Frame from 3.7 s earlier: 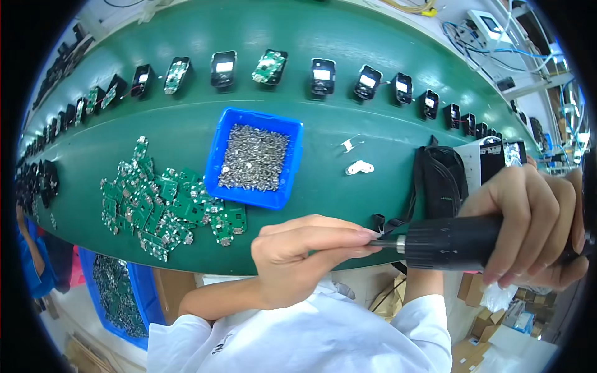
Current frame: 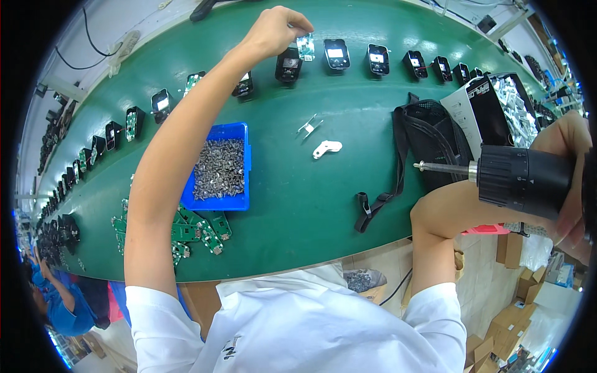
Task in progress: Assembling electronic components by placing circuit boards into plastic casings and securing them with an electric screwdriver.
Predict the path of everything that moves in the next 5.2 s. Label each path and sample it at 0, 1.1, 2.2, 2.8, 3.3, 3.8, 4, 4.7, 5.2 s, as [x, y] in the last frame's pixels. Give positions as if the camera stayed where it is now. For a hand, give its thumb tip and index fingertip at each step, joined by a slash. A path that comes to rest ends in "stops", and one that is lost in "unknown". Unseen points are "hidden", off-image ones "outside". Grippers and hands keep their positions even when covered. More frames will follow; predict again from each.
black electric screwdriver: [532, 181] [515, 92] [409, 29] [436, 18] [465, 199] [440, 226] [444, 209] [457, 171] [479, 28]
green circuit board: [305, 47] [276, 65] stops
left hand: [296, 35]/[306, 33] [267, 52]/[273, 47] [231, 189]/[228, 182] [229, 188]/[228, 181] [258, 211]/[259, 194] [321, 264]/[330, 242] [317, 243]/[321, 226] [326, 217]/[325, 185] [246, 174]/[249, 159]

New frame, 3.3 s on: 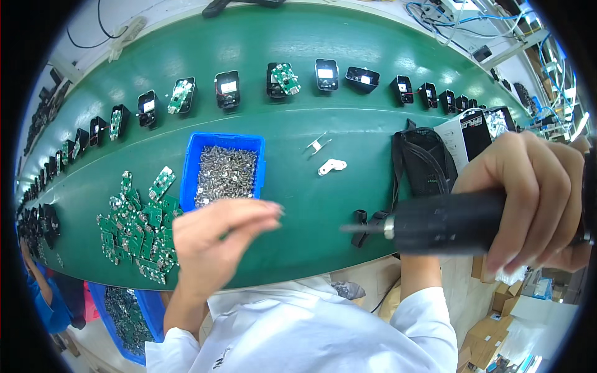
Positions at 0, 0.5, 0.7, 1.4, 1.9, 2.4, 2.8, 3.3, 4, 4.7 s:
black electric screwdriver: [466, 222] [454, 242] [456, 230] [465, 203] [483, 71] [454, 71] [449, 67] [435, 63] [471, 70] [477, 214]
left hand: [269, 223]/[275, 208] [331, 275]/[345, 255] [335, 256]/[347, 242] [339, 233]/[344, 204] [253, 186]/[258, 171] [259, 184]/[257, 186] [263, 182]/[263, 183] [269, 183]/[273, 175] [272, 180]/[267, 175] [327, 244]/[332, 229]
right hand: [566, 275]/[573, 246] [571, 287]/[563, 265] unknown

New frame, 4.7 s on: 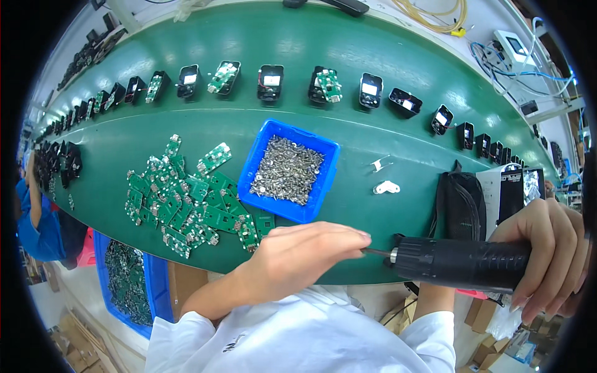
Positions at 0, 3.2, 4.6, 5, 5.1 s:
green circuit board: hidden hidden [167, 77] [233, 74] [233, 74]
left hand: [351, 254]/[359, 244] [216, 151]/[215, 149] [156, 68]/[163, 58] [165, 78]/[169, 67] [199, 111]/[199, 93]

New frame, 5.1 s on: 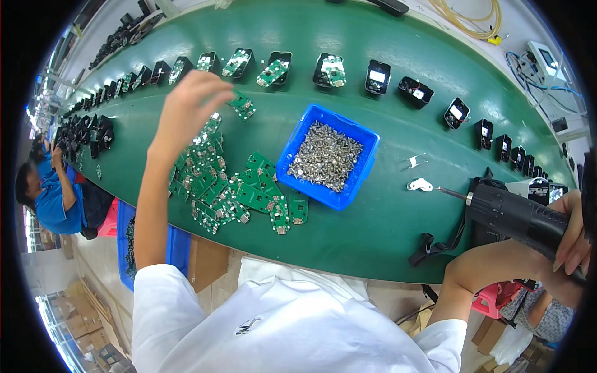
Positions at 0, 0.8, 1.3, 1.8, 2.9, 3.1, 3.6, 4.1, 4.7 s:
black electric screwdriver: hidden [550, 172] [536, 127] [524, 123] [524, 125] [524, 123] [562, 153] [570, 173] [570, 175]
green circuit board: [241, 104] [255, 146] [282, 152] [312, 163] [326, 178] [331, 179] [448, 116] [447, 107] [442, 105]
left hand: [222, 96]/[222, 80] [245, 142]/[248, 130] [257, 145]/[268, 133] [290, 168]/[300, 149] [296, 171]/[312, 153] [300, 171]/[316, 152] [446, 97]/[452, 94] [453, 93]/[453, 96] [449, 93]/[448, 96]

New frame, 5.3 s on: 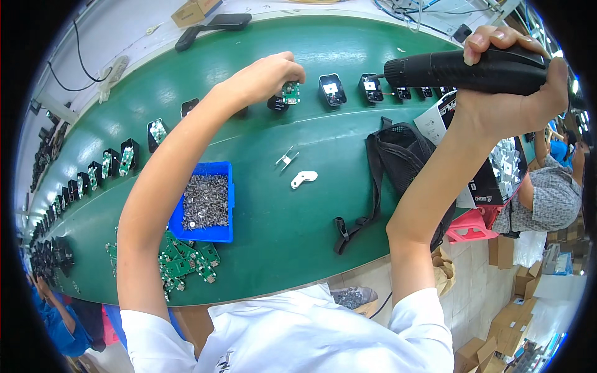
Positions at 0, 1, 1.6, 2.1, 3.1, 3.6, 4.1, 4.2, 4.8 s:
black electric screwdriver: [462, 70] [466, 82] [488, 94] [488, 86] [374, 36] [348, 44] [347, 49] [341, 50] [315, 59]
green circuit board: [290, 92] hidden hidden hidden [254, 100] stops
left hand: [288, 78]/[295, 80] [310, 132]/[320, 101] [258, 167]/[269, 159] [258, 166]/[260, 152] [221, 228]/[219, 220] [224, 214]/[222, 210] [228, 214]/[226, 211] [229, 215]/[226, 213] [232, 217]/[231, 210]
right hand: [543, 77]/[507, 41] [562, 83]/[525, 37] [534, 37]/[486, 51] unknown

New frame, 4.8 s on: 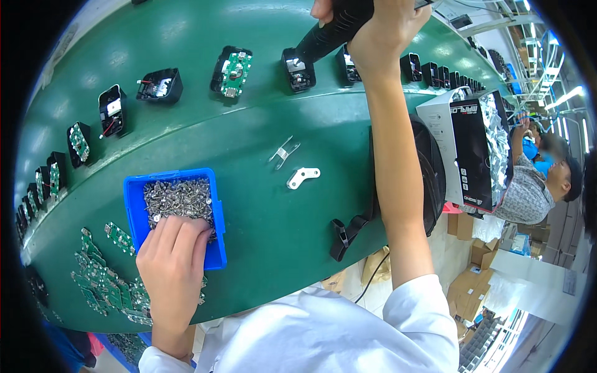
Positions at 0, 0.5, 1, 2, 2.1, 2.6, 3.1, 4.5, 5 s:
black electric screwdriver: [338, 23] [401, 23] hidden [569, 282] [570, 275] [456, 46] [413, 35] [389, 21] [480, 290]
left hand: [205, 235]/[205, 229] [207, 226]/[206, 218] [189, 226]/[188, 224] [231, 265]/[228, 258] [244, 269]/[237, 254] [208, 224]/[206, 213] [208, 216]/[204, 210] [223, 229]/[213, 220] [295, 273]/[282, 269]
right hand: outside/[328, 2] outside unknown

